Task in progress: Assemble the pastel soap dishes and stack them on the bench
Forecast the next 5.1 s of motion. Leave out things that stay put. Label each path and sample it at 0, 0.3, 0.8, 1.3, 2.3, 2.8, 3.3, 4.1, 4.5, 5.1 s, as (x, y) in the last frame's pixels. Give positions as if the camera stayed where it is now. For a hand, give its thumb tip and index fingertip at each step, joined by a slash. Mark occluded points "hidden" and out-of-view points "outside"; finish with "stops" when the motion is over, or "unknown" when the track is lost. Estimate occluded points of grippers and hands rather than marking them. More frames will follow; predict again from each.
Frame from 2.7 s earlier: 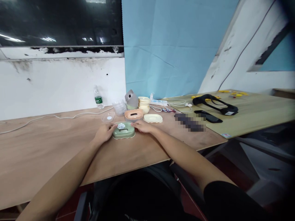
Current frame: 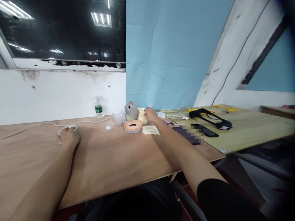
cream soap dish base: (142, 110) (143, 109) (125, 118) (121, 142) (120, 148) stops
pink slotted soap dish insert: (133, 125) (133, 125) (133, 125) (132, 126) (124, 128) (122, 134) (122, 142) stops
clear soap dish lid: (107, 126) (107, 126) (107, 126) (107, 126) (107, 126) (107, 126) (107, 126) (113, 122) (122, 134) (122, 137)
left hand: (76, 131)/(75, 128) (83, 128)/(80, 124) (110, 129)/(106, 121) (117, 139)/(118, 136) (116, 137)/(116, 126) (115, 133)/(112, 127) (112, 134)/(111, 134) (106, 128)/(105, 123) (112, 129)/(113, 129) (113, 134)/(114, 137)
right hand: (145, 114)/(145, 110) (147, 112)/(146, 110) (135, 119)/(136, 118) (139, 127)/(137, 124) (131, 133)/(129, 129) (131, 129)/(128, 127) (128, 135)/(128, 138) (130, 130)/(130, 123) unknown

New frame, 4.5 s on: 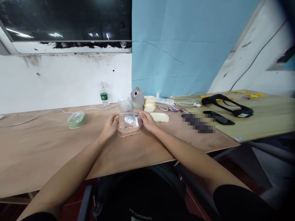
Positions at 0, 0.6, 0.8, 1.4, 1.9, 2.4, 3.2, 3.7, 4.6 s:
pink slotted soap dish insert: (129, 129) (129, 129) (130, 129) (118, 131) (115, 125) (99, 117) (90, 117) (86, 120) (86, 120)
clear soap dish lid: (129, 121) (129, 124) (130, 124) (118, 126) (115, 122) (99, 114) (89, 114) (87, 116) (87, 116)
cream soap dish base: (160, 117) (160, 117) (160, 117) (160, 117) (160, 117) (160, 117) (159, 118) (159, 117) (145, 125)
left hand: (118, 116)/(119, 116) (120, 121)/(120, 124) (121, 122)/(121, 124) (113, 116)/(111, 113) (119, 127)/(118, 120) (104, 121)/(101, 115) (97, 118)/(90, 113) (121, 126)/(120, 119) (130, 130)/(130, 118)

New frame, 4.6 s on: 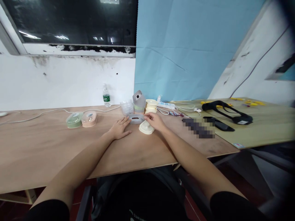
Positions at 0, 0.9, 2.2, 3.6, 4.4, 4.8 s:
cream soap dish base: (147, 127) (145, 138) (132, 135) stops
grey slotted soap dish insert: (136, 119) (138, 120) (131, 129) stops
clear soap dish lid: (127, 106) (127, 106) (127, 106) (129, 121) (131, 125) (131, 126)
left hand: (131, 132)/(131, 120) (138, 146)/(142, 133) (124, 125)/(122, 128) (121, 120)/(121, 120) (122, 122)/(119, 130) (124, 123)/(119, 130)
right hand: (145, 119)/(144, 116) (143, 126)/(146, 123) (133, 121)/(134, 121) (136, 115)/(137, 121) (137, 119)/(141, 126) (136, 121)/(138, 126)

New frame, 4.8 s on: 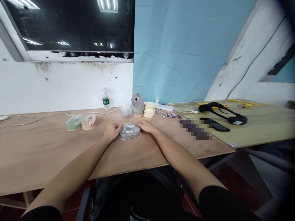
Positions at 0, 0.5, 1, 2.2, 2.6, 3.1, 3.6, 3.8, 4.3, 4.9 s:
grey slotted soap dish insert: (130, 132) (130, 132) (129, 133) (128, 130) (95, 110) (74, 117) stops
clear soap dish lid: (130, 128) (130, 128) (129, 129) (128, 126) (94, 107) (73, 115) stops
cream soap dish base: (149, 104) (149, 104) (149, 104) (149, 104) (149, 104) (149, 104) (149, 104) (150, 104) (147, 98) (125, 129)
left hand: (122, 125)/(118, 132) (123, 126)/(122, 129) (124, 127)/(123, 127) (126, 138)/(126, 123) (99, 116)/(86, 106) (81, 118)/(63, 115) unknown
right hand: (135, 122)/(137, 128) (134, 123)/(138, 129) (134, 124)/(139, 129) (134, 119)/(136, 125) (133, 122)/(136, 125) (143, 116)/(143, 115) (150, 111)/(154, 105) (150, 110)/(152, 106) (148, 109)/(151, 108) (133, 111)/(135, 110)

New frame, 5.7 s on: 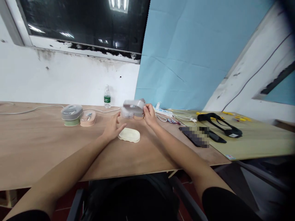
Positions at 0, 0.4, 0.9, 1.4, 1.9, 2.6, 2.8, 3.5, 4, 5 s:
cream soap dish base: (129, 135) (129, 135) (129, 135) (129, 135) (133, 140) (132, 135) (134, 135) (134, 136) (134, 137) (135, 138)
grey slotted soap dish insert: (133, 109) (129, 125) (130, 132) (129, 131) (129, 131) (127, 128) (129, 129) (129, 129) (131, 130) (130, 132)
clear soap dish lid: (128, 110) (128, 110) (128, 110) (128, 110) (126, 110) (129, 112) (130, 112) (130, 115) (131, 125) (130, 127)
left hand: (125, 125)/(121, 113) (124, 122)/(121, 116) (124, 126)/(124, 126) (125, 126)/(123, 123) (127, 130)/(124, 125) (129, 135)/(122, 124) (130, 135)/(124, 123) (130, 134)/(124, 119) (131, 137)/(124, 118) (129, 139)/(123, 120)
right hand: (145, 107)/(142, 109) (139, 119)/(138, 125) (137, 127)/(138, 134) (138, 121)/(140, 129) (128, 109)/(129, 105) unknown

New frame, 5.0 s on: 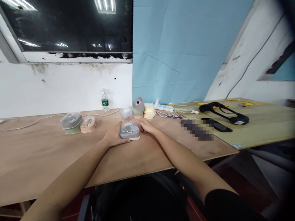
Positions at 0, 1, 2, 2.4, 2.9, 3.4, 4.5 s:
grey slotted soap dish insert: (130, 132) (131, 131) (130, 131) (129, 131) (129, 131) (129, 132) (124, 127)
clear soap dish lid: (130, 128) (131, 127) (131, 128) (129, 126) (129, 128) (129, 128) (124, 124)
left hand: (129, 140)/(122, 121) (129, 139)/(123, 120) (130, 138)/(123, 120) (127, 133)/(121, 120) (125, 135)/(122, 122) (125, 135)/(124, 124) (121, 134)/(119, 119)

